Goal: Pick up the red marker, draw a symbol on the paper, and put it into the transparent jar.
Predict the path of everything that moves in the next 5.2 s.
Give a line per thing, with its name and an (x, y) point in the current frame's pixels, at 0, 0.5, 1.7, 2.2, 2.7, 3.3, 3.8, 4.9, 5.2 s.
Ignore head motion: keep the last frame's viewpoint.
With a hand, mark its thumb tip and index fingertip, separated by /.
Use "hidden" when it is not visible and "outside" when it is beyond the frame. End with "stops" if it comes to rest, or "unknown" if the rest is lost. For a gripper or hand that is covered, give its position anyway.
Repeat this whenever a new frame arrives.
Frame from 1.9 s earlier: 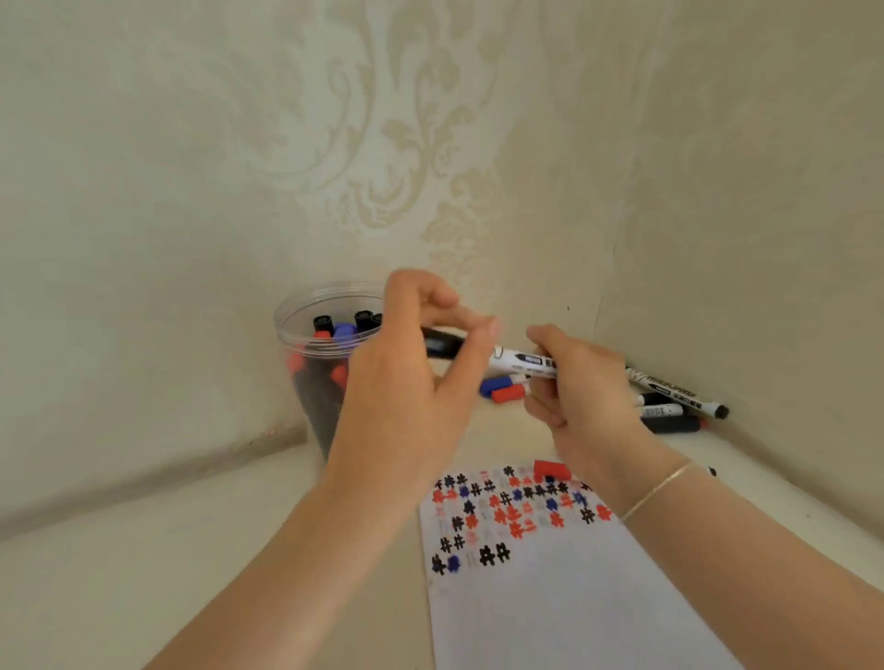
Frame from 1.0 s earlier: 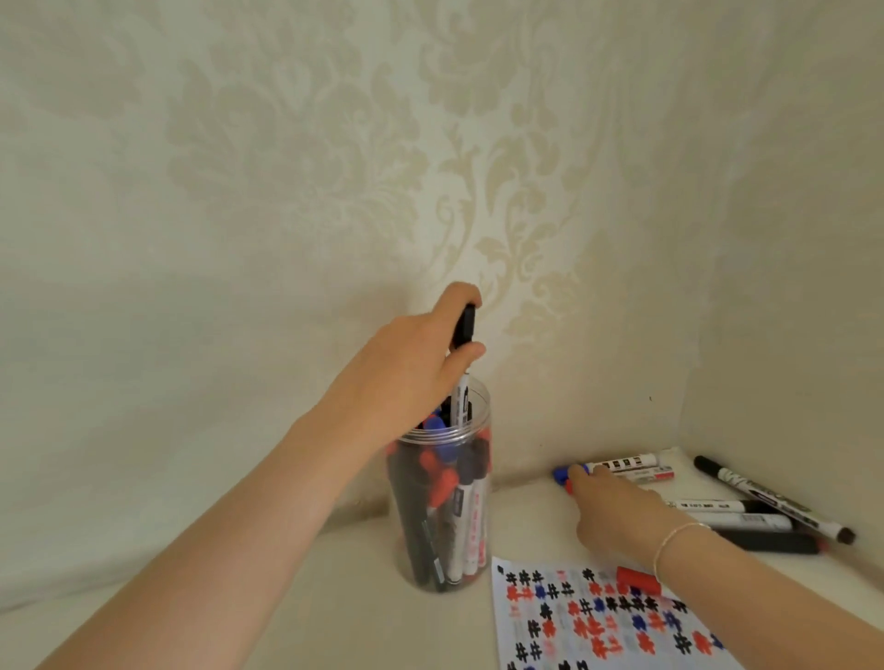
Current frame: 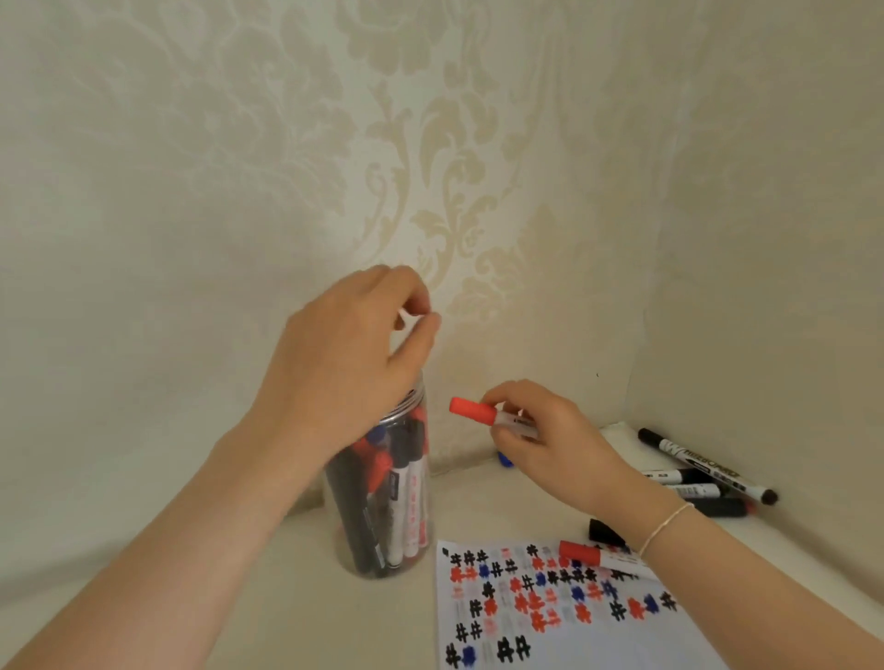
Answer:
red-striped marker with red cap: (506, 420) (569, 453) outside outside outside outside (506, 665) (539, 627) (514, 633)
left hand: (435, 309)/(430, 308) (522, 489)/(514, 479) (489, 524)/(505, 528) (554, 662)/(521, 558) outside/(548, 566) outside/(545, 570) outside/(544, 569) (504, 558)/(505, 489) (517, 579)/(515, 543)
right hand: (493, 420)/(476, 406) (581, 468)/(587, 390) (572, 501)/(600, 502) (557, 556)/(571, 578) (556, 558)/(575, 586) (547, 565)/(565, 585) (552, 564)/(571, 591) (600, 509)/(597, 514) (584, 513)/(598, 536)

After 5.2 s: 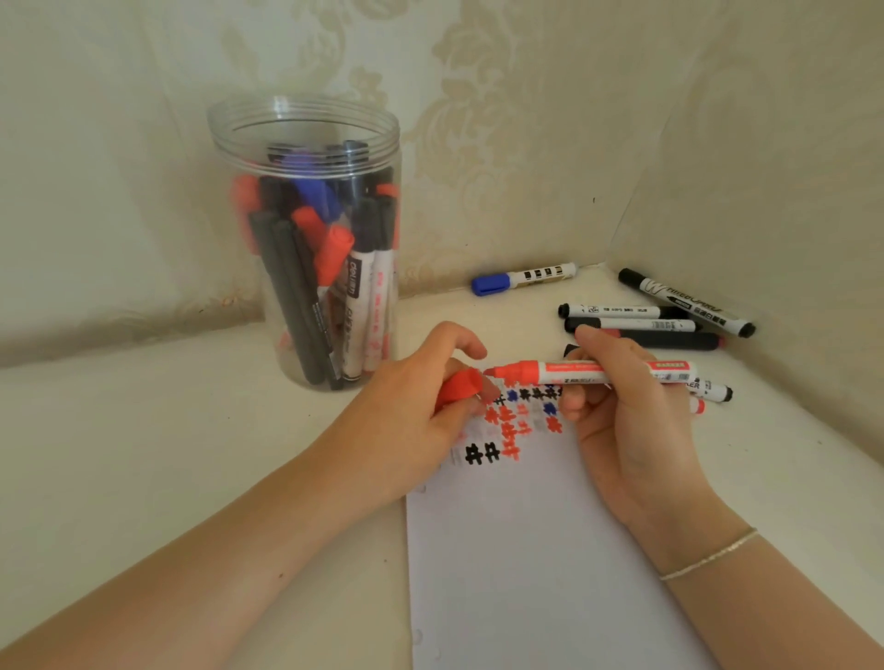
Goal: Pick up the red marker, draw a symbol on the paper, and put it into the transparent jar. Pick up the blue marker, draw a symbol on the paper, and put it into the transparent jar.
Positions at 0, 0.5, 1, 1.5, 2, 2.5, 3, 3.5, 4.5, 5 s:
red-striped marker with red cap: (587, 372) (547, 377) (511, 400) (504, 404) (515, 187) outside (347, 100) (342, 134) hidden hidden
white marker with blue cap: (525, 278) (525, 278) (525, 278) (525, 278) (525, 278) (525, 278) (449, 225) (445, 168) (439, 173) (439, 172)
left hand: (491, 394)/(494, 357) (501, 400)/(512, 390) (485, 363)/(492, 412) (469, 366)/(486, 407) (517, 153)/(448, 31) outside (362, 34)/outside (373, 75)/(324, 42) (344, 171)/(363, 167) (353, 174)/(365, 171)
right hand: (575, 329)/(588, 352) (568, 332)/(532, 366) (524, 342)/(546, 399) (519, 348)/(549, 409) (562, 178)/(568, 235) (485, 222)/(478, 215) (426, 240)/(439, 235) (370, 94)/(385, 110) (388, 128)/(365, 117) (386, 129)/(363, 124)

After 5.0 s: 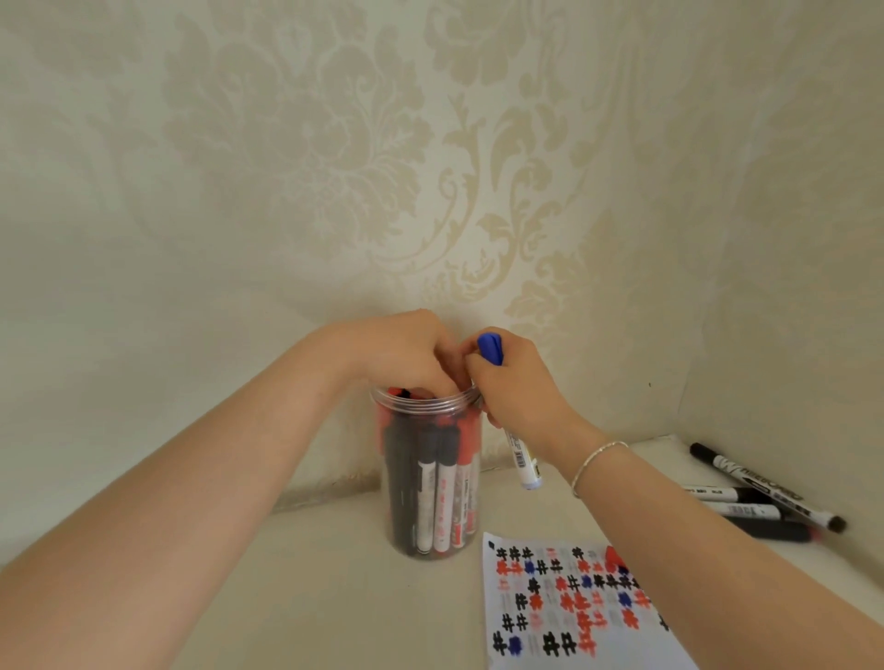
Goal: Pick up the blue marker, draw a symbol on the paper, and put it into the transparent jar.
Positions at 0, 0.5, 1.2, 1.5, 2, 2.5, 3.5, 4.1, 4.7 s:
white marker with blue cap: (511, 414) (528, 421) (652, 425) (640, 426) (646, 430) (726, 585) (662, 593) (655, 594) (651, 591)
left hand: (453, 403)/(461, 397) (452, 304)/(477, 302) (572, 427)/(552, 418) (591, 436)/(580, 455) (606, 426)/(582, 464) (561, 545)/(584, 570) outside/(608, 592) stops
right hand: (474, 364)/(459, 365) (499, 374)/(500, 366) (583, 390)/(588, 410) (554, 408)/(571, 433) (558, 410)/(563, 433) (619, 543)/(649, 564) (620, 581)/(631, 596) (612, 576)/(633, 600) (616, 579)/(648, 598)

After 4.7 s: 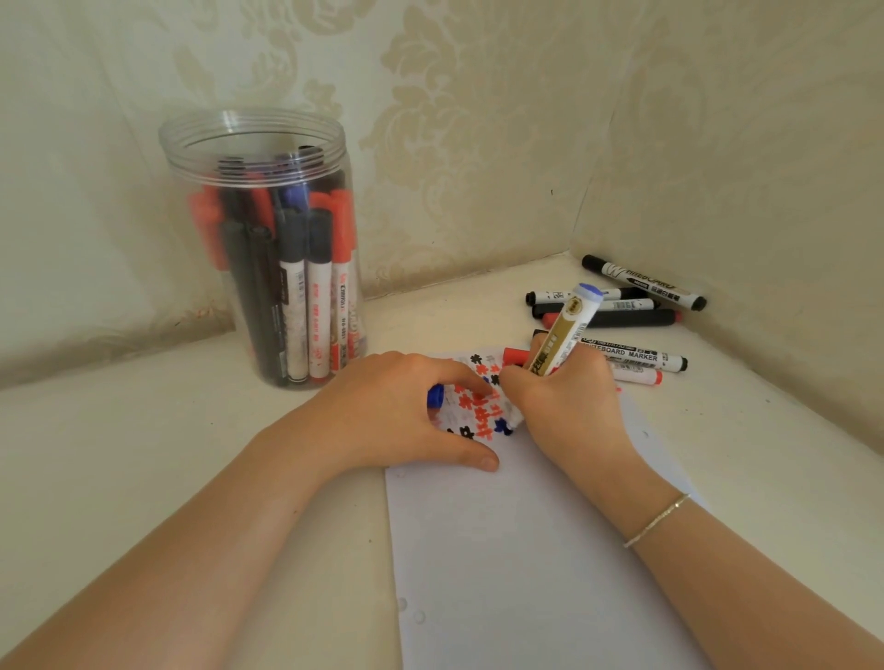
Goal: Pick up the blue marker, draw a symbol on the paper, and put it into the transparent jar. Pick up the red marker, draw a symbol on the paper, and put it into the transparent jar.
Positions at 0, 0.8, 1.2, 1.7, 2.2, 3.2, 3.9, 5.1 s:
white marker with blue cap: (555, 351) (545, 356) (523, 355) (511, 362) (511, 364) (224, 22) (272, 118) (264, 160)
white marker with red cap and red end: (622, 372) hidden hidden hidden hidden hidden (485, 336) (472, 259)
left hand: (509, 464)/(502, 386) (469, 384)/(481, 357) (500, 365)/(503, 363) (494, 357)/(497, 365) (495, 345)/(473, 369) outside (307, 20)/(289, 23) (440, 234)/(437, 236)
right hand: (511, 374)/(541, 382) (533, 326)/(553, 342) (554, 311)/(533, 322) (535, 318)/(544, 367) (532, 312)/(549, 363) (498, 319)/(481, 290) (496, 327)/(481, 319) (456, 269)/(441, 270)

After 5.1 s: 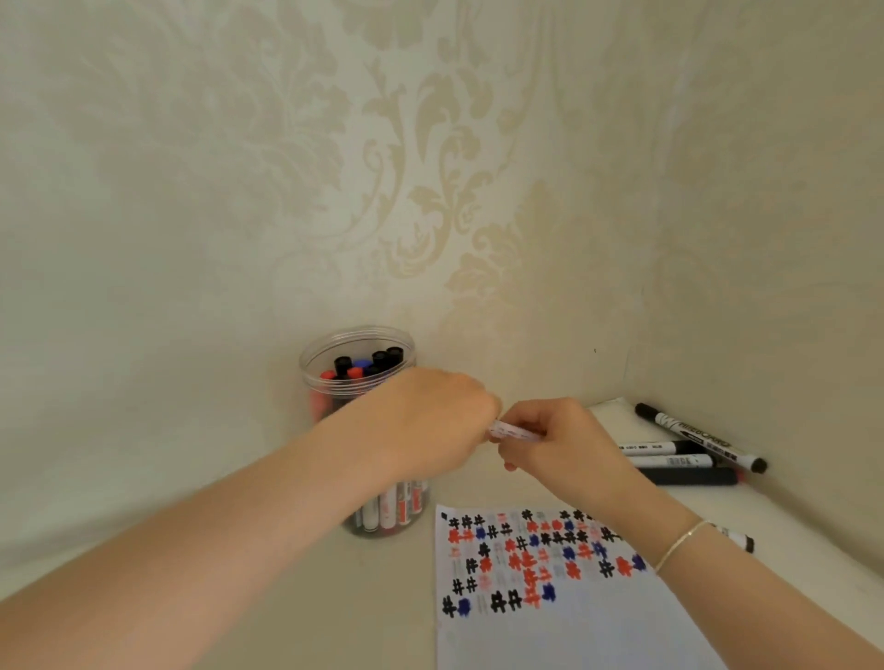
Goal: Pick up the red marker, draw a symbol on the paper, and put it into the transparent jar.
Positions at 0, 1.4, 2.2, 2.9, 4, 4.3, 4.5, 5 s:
white marker with red cap and red end: (514, 432) (643, 441) (632, 525) (628, 522) (621, 524) (673, 525) (655, 518) (618, 527)
left hand: (488, 412)/(486, 410) (515, 437)/(507, 447) (539, 527)/(533, 518) (548, 538)/(531, 520) (549, 537)/(532, 518) (523, 509)/(537, 489) (532, 511)/(554, 480) (555, 535)/(544, 513)
right hand: (502, 438)/(489, 439) (598, 427)/(572, 444) (573, 527)/(590, 553) (571, 530)/(590, 552) (569, 533)/(591, 554) (581, 490)/(598, 518) (620, 476)/(598, 481) (608, 488)/(613, 520)

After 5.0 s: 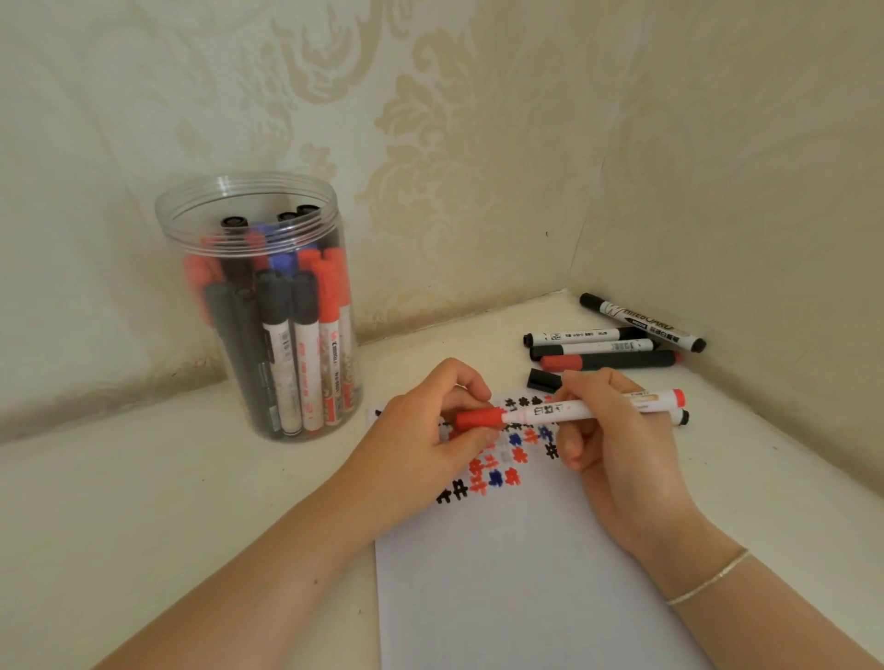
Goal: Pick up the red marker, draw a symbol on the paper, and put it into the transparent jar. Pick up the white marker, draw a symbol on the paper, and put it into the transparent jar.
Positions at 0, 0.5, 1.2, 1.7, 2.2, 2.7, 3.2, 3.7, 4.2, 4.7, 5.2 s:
white marker with red cap and red end: (573, 410) (529, 405) (501, 420) (329, 24) (233, 129) (274, 218) hidden hidden hidden hidden hidden
white whiteboard marker with black cap: (555, 384) (555, 384) (555, 384) (555, 384) (555, 384) (555, 384) (578, 381) (597, 379) (559, 314) (640, 326) (659, 354)
left hand: (506, 423)/(496, 401) (487, 409)/(497, 422) (472, 381)/(456, 439) outside (241, 34)/(236, 3) (294, 168)/(260, 128) (292, 215)/(253, 251) (520, 290)/(537, 272) (501, 357)/(489, 366) (556, 351)/(571, 380) (485, 359)/(481, 362)
right hand: (562, 373)/(568, 404) (578, 357)/(537, 367) (509, 377)/(535, 428) (376, 60)/(367, 118) (231, 209)/(258, 205) (299, 198)/(299, 184) (368, 184)/(344, 187) (590, 385)/(573, 368) (553, 333)/(572, 273) (515, 328)/(531, 356) (555, 326)/(548, 341)

